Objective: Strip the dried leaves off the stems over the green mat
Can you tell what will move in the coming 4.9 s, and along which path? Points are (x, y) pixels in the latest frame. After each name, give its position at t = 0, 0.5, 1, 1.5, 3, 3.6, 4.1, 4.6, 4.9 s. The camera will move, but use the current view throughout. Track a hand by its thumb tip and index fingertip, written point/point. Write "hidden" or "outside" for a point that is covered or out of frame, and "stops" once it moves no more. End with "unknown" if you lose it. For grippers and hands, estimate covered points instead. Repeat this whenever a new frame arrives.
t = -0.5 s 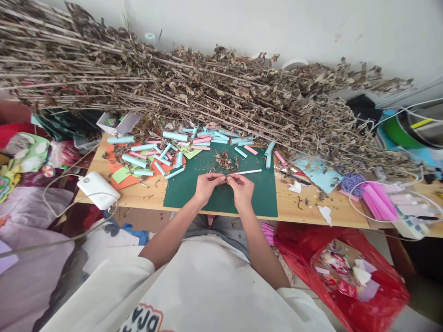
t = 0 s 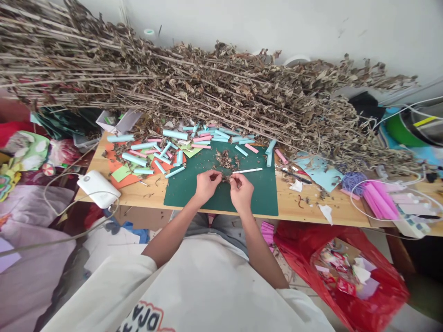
right hand: (231, 178)/(229, 177) (227, 179)/(226, 178) (227, 179)/(226, 176) (235, 176)/(233, 174) (228, 177)/(225, 176) (225, 179)/(224, 177) (230, 180)/(225, 178) (226, 182)/(221, 180) (224, 184)/(221, 178)

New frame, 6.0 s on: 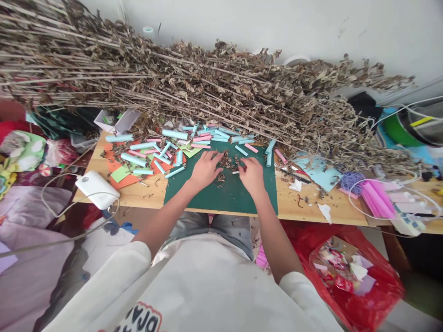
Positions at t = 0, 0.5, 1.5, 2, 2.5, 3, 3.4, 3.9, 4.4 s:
clump of dried brown leaves: (226, 163) (228, 159) (241, 157) (230, 154) (242, 156) (242, 156) (231, 163) (222, 170) (223, 169)
left hand: (221, 168)/(224, 155) (220, 160)/(228, 153) (217, 161)/(222, 155) (216, 166)/(223, 160) (224, 168)/(230, 161) (231, 158)/(234, 145) (228, 163)/(228, 162) (227, 175)/(224, 168) (225, 170)/(223, 166)
right hand: (239, 166)/(238, 161) (232, 162)/(228, 157) (242, 158)/(239, 156) (233, 156)/(226, 151) (242, 156)/(237, 154) (241, 157)/(238, 155) (236, 165)/(231, 163) (229, 175)/(225, 164) (230, 172)/(225, 171)

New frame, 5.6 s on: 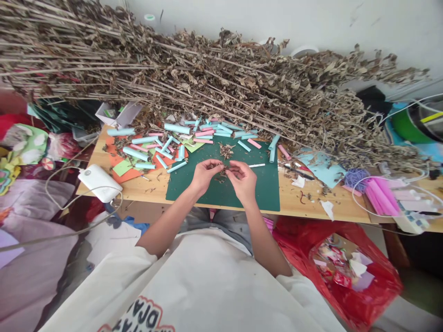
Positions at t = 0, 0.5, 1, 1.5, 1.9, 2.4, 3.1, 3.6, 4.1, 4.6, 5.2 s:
left hand: (225, 167)/(222, 164) (226, 173)/(223, 169) (228, 170)/(227, 166) (226, 168)/(225, 165) (227, 169)/(225, 167) (226, 166)/(224, 164) (228, 167)/(226, 165) (226, 166)/(223, 164) (228, 171)/(228, 166) (228, 170)/(227, 169) (225, 170)/(229, 171)
right hand: (227, 171)/(228, 163) (227, 173)/(224, 172) (228, 169)/(227, 167) (229, 171)/(228, 166) (228, 171)/(225, 169) (233, 171)/(229, 170) stops

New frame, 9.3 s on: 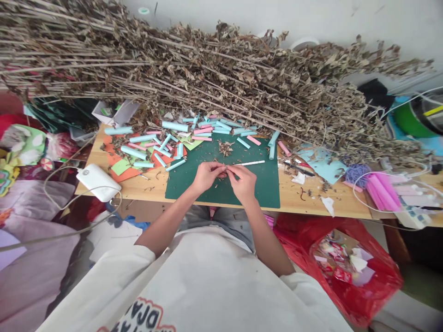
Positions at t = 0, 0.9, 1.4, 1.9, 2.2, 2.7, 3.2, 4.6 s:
left hand: (228, 167)/(227, 169) (220, 163)/(223, 163) (222, 184)/(223, 168) (208, 165)/(213, 157) (211, 160)/(219, 158) (206, 154)/(214, 150) (214, 150)/(218, 146) (221, 148)/(222, 145)
right hand: (229, 169)/(225, 168) (236, 167)/(231, 166) (230, 173)/(226, 165) (230, 172)/(228, 166) (230, 168)/(228, 164) (222, 156)/(220, 138) (227, 148)/(222, 147) (226, 158)/(221, 150)

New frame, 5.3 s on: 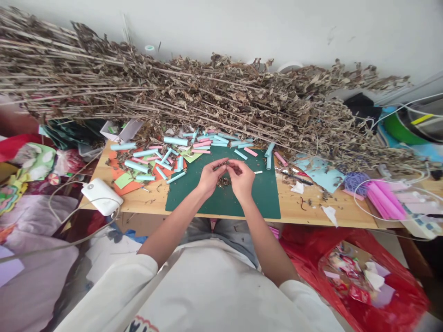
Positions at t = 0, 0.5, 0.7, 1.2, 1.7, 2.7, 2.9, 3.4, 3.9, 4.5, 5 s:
clump of dried brown leaves: (226, 163) (227, 167) (224, 169) (225, 171) stops
left hand: (227, 166)/(227, 160) (228, 169)/(227, 164) (226, 171)/(225, 167) (225, 170)/(224, 168) (222, 172)/(221, 167) (225, 172)/(222, 169) (226, 173)/(224, 170) (228, 173)/(225, 171) (225, 173)/(222, 170) (228, 176)/(227, 174) (222, 170)/(220, 168)
right hand: (229, 166)/(227, 162) (227, 168)/(227, 167) (224, 172)/(224, 170) (224, 171)/(226, 170) (226, 176)/(227, 171) (230, 172)/(230, 170) (227, 174)/(227, 169) (228, 173)/(229, 172) (230, 174)/(230, 170) (228, 175)/(228, 174) (233, 170)/(234, 168)

